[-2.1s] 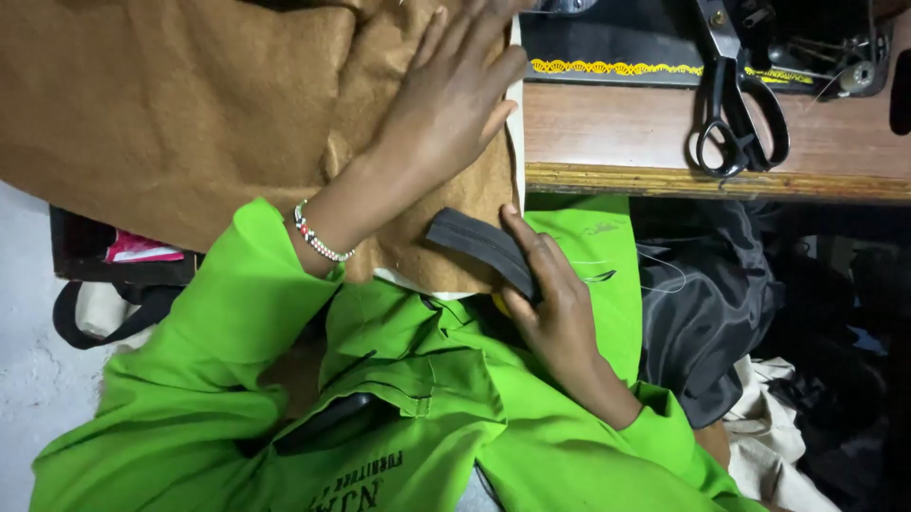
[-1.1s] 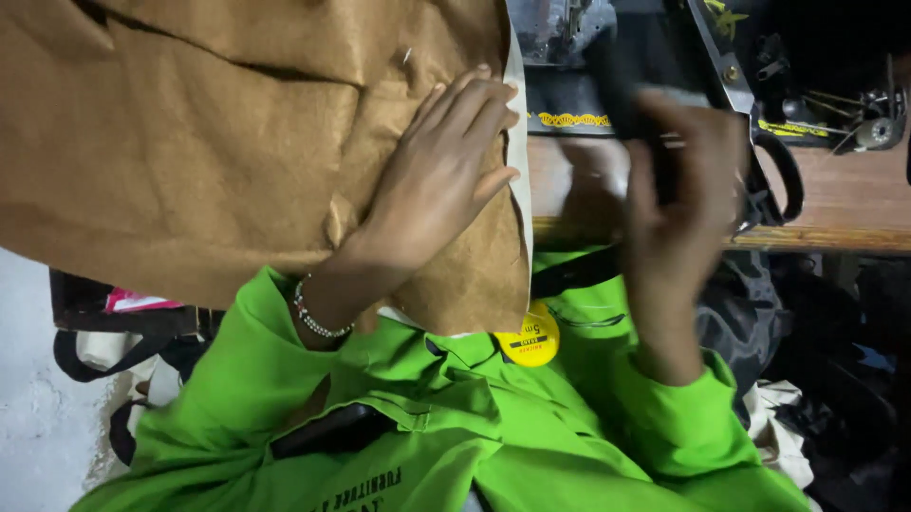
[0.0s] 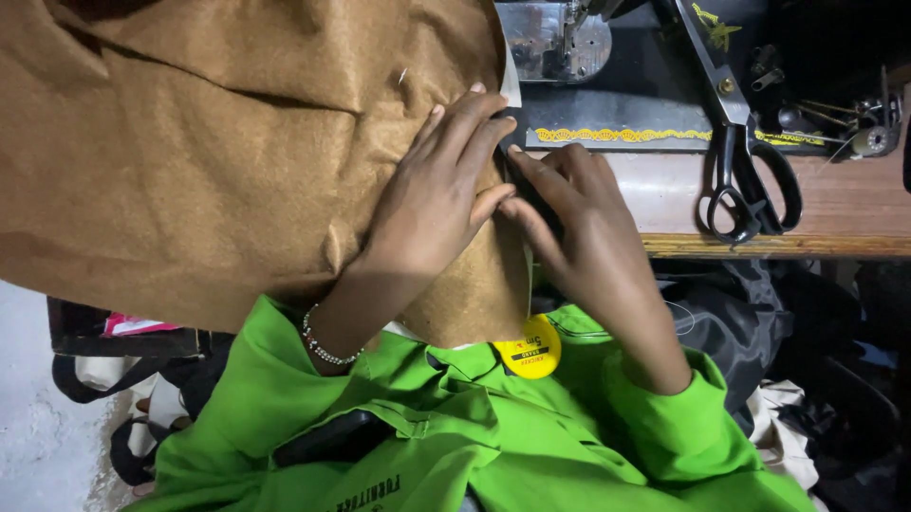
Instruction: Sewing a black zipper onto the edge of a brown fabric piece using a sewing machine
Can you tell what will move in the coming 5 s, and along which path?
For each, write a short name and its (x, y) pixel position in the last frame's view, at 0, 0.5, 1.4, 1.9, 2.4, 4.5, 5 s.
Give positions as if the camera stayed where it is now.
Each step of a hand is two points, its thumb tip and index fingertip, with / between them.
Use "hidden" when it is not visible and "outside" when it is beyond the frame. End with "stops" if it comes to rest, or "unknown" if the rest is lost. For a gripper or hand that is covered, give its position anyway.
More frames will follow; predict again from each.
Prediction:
brown fabric piece with cream backing: (270, 164) (271, 170) (313, 145) (317, 135) (311, 136) (292, 115) (297, 117)
long black zipper: (530, 192) (545, 216) (594, 204) (600, 195) (599, 192) (593, 181) (592, 189)
left hand: (508, 191)/(512, 125) (513, 188)/(514, 132) (572, 146)/(566, 78) (574, 128)/(558, 66) (576, 126)/(558, 64) (561, 111)/(570, 75) (566, 125)/(567, 91)
right hand: (505, 207)/(512, 147) (575, 191)/(520, 167) (608, 126)/(581, 110) outside unknown

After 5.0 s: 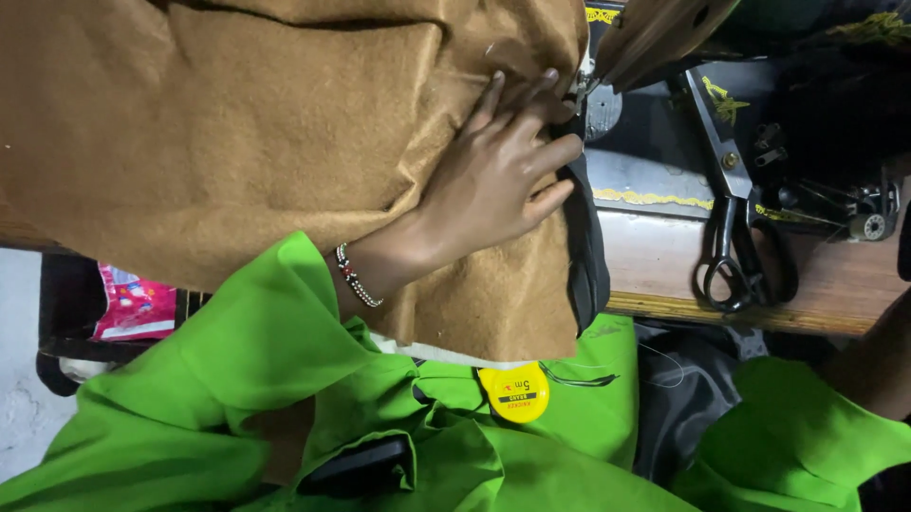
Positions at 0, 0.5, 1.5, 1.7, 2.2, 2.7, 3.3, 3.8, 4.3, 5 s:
brown fabric piece with cream backing: (306, 154) (306, 143) (312, 142) (319, 137) (324, 138) (321, 142) (315, 137) (316, 127) (314, 120) (325, 120)
long black zipper: (588, 249) (591, 249) (610, 179) (630, 170) (639, 176) (599, 218) (592, 198) (589, 184) (623, 173) (659, 195)
left hand: (568, 184)/(571, 153) (573, 180)/(579, 146) (577, 160)/(586, 126) (575, 153)/(591, 118) (566, 241)/(591, 197) (567, 239)/(574, 209) (566, 215)/(570, 183) (564, 192)/(568, 156) (563, 181)/(571, 146) (571, 205)/(590, 196)

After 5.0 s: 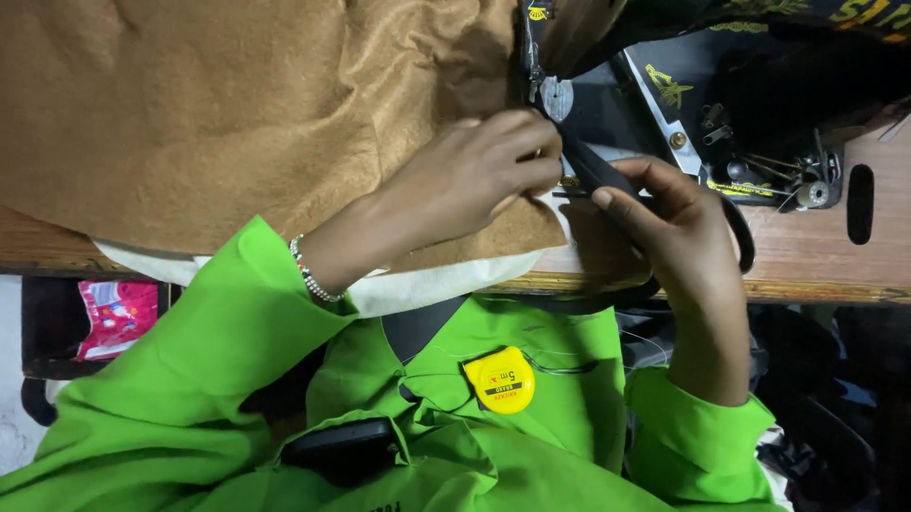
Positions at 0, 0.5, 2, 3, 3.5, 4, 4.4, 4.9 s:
brown fabric piece with cream backing: (278, 125) (277, 129) (276, 121) (271, 114) (269, 112) (267, 128) (259, 126) (265, 114)
long black zipper: (605, 178) (570, 220) (534, 168) (536, 170) (541, 198) (510, 285) (454, 275) (478, 274)
left hand: (524, 194)/(539, 182) (516, 218)/(524, 211) (505, 151)/(531, 130) (502, 117)/(524, 93) (486, 193)/(499, 175) (365, 292)/(379, 250) (375, 285)/(396, 235) (404, 178)/(431, 152)
right hand: (600, 196)/(598, 182) (557, 227)/(560, 198) (532, 190)/(534, 156) (540, 162)/(538, 142) (532, 211)/(536, 193) (440, 323)/(415, 296) (336, 321)/(330, 290) (373, 284)/(381, 223)

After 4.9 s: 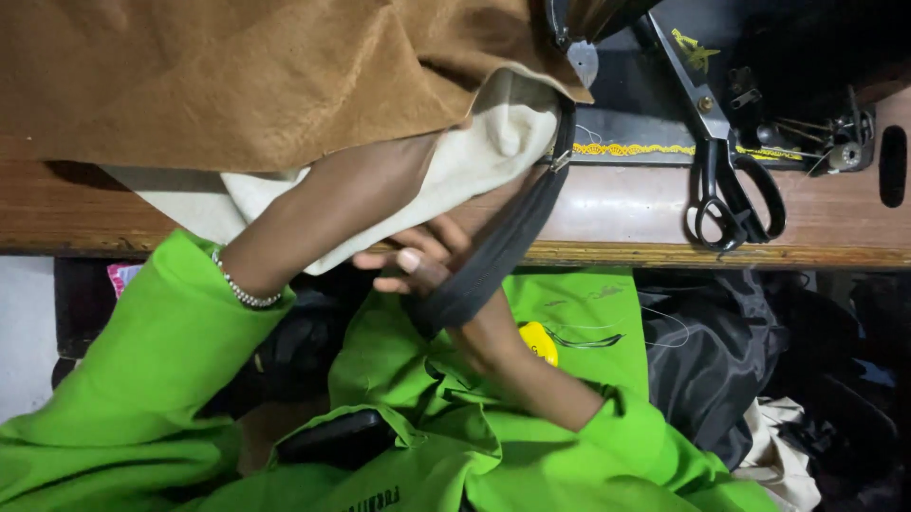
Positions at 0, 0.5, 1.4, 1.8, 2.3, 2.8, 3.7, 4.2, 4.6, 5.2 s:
brown fabric piece with cream backing: (292, 85) (290, 87) (325, 124) (317, 153) (314, 171) (315, 195) (317, 182) (317, 171) (316, 175) (311, 160)
long black zipper: (505, 245) (500, 230) (562, 254) (566, 256) (510, 267) (527, 244) (539, 272) (549, 205) (550, 221) (554, 216)
left hand: (430, 149)/(457, 122) (476, 116)/(440, 49) (502, 129)/(529, 122) (481, 93)/(489, 105) (598, 199)/(534, 152) (526, 273)/(508, 243) (556, 246)/(562, 260) (564, 286)/(565, 290) (530, 182)/(548, 126) (523, 7)/outside
right hand: (402, 255)/(406, 197) (348, 256)/(341, 258) (509, 290)/(522, 311) (506, 328)/(527, 352) (498, 343)/(497, 335) (525, 290)/(504, 270) (542, 294)/(530, 313) (567, 234)/(545, 222) (557, 234)/(558, 229) (554, 232)/(554, 230)

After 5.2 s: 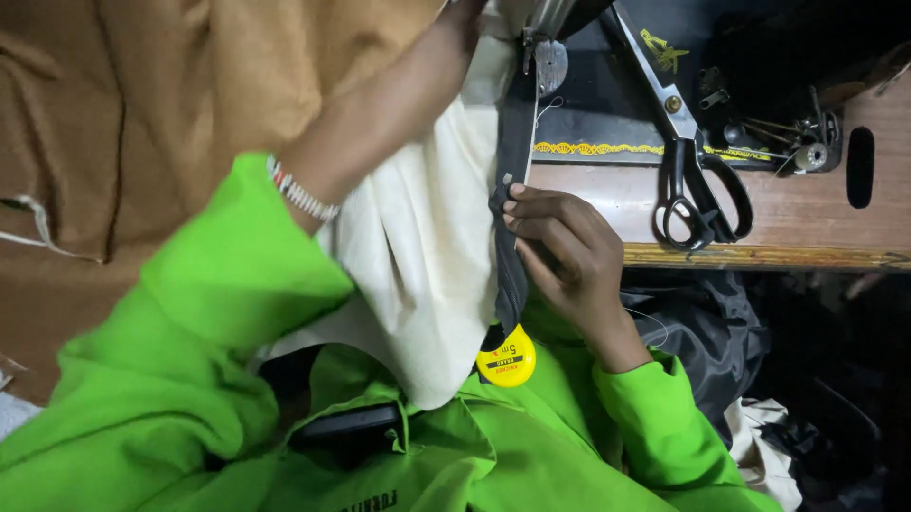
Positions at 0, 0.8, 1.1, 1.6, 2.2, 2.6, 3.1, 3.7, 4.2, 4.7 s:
brown fabric piece with cream backing: (270, 156) (278, 156) (272, 156) (278, 158) (282, 155) (282, 151) (281, 148) (282, 141) (282, 135) (280, 123)
long black zipper: (510, 213) (508, 212) (508, 218) (513, 209) (520, 200) (526, 186) (530, 171) (536, 163) (537, 159) (529, 158)
left hand: (482, 6)/outside (509, 167)/(513, 91) (505, 163)/(518, 94) (513, 143)/(517, 78) (511, 124)/(517, 65) (509, 107)/(516, 46) (502, 80)/(524, 13) (505, 51)/outside (506, 33)/(505, 5) (506, 26)/(490, 31)
right hand: (509, 229)/(511, 228) (514, 226)/(513, 233) (515, 223)/(509, 224) (513, 207)/(513, 209) (519, 185)/(516, 194) (520, 162)/(525, 172) (525, 129)/(523, 136) (532, 112)/(526, 111) (539, 99)/(528, 90) (539, 109)/(533, 94)

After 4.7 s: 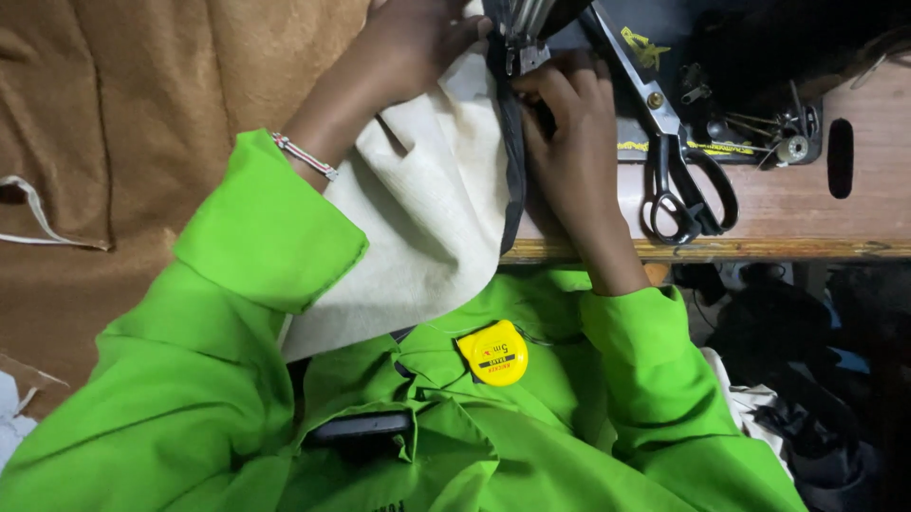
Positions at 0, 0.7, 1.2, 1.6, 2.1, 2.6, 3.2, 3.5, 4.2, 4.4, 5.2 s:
brown fabric piece with cream backing: (263, 128) (230, 216) (230, 216) (230, 216) (230, 216) (230, 216) (230, 238) (238, 220) (248, 272) (262, 277) (249, 260)
long black zipper: (514, 159) (550, 356) (697, 327) (507, 394) (506, 331) (416, 448) (407, 450) (389, 465) (428, 430) (450, 435) (460, 415)
left hand: (487, 28)/(471, 33) (455, 477)/(470, 423) (341, 482)/(359, 463) (526, 430)/(513, 345) (445, 386)/(442, 341) outside outside outside outside outside (480, 371)/(473, 287)
right hand: (522, 110)/(516, 96) (556, 476)/(572, 447) unknown

